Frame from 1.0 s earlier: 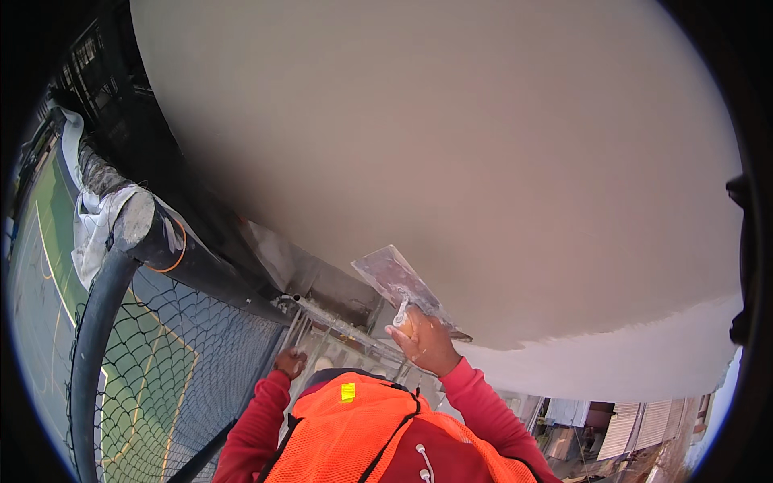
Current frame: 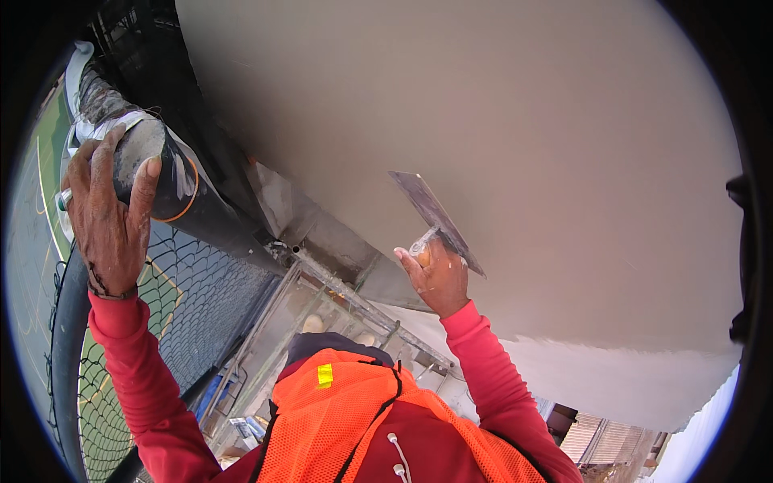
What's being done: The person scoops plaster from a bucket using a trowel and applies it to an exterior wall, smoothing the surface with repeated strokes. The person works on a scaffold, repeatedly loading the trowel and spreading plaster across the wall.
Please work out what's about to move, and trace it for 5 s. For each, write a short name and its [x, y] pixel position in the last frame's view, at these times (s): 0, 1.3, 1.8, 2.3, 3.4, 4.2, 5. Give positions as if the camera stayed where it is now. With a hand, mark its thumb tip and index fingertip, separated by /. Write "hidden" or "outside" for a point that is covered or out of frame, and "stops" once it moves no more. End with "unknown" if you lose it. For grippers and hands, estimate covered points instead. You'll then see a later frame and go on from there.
steel plastering trowel: [437, 225] [382, 247] [371, 210] [403, 169] [392, 130] [339, 198] [345, 178]
right hand: [400, 252]/[424, 253] [359, 264]/[377, 261] [350, 230]/[367, 227] [373, 194]/[398, 198] [348, 167]/[385, 176] [319, 223]/[338, 216] [323, 200]/[339, 197]

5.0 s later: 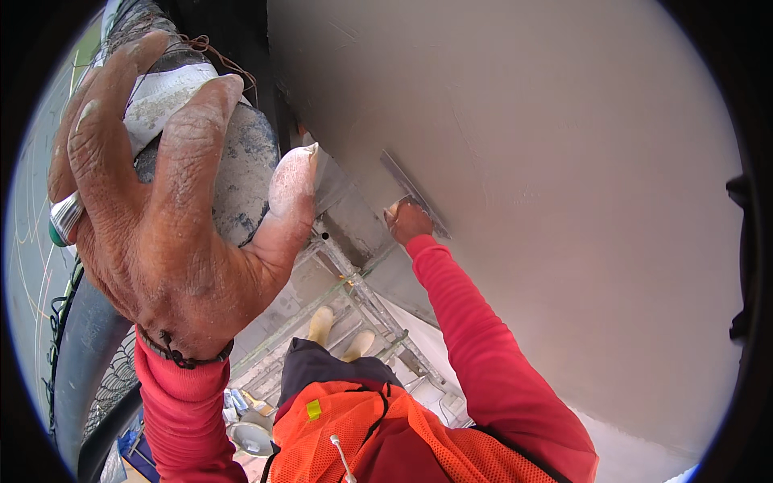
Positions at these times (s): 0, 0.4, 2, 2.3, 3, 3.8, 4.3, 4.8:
steel plastering trowel: [413, 193] [527, 132] [441, 292] [439, 247] [575, 250] [631, 387] [620, 414] [634, 338]
left hand: [251, 158]/[226, 84] [276, 140]/[217, 86] unknown
right hand: [384, 211]/[401, 210] [467, 135]/[484, 154] [422, 299]/[432, 295] [415, 265]/[429, 262] [522, 262]/[530, 266] [606, 395]/[599, 390] [592, 424]/[586, 418] [599, 349]/[593, 346]

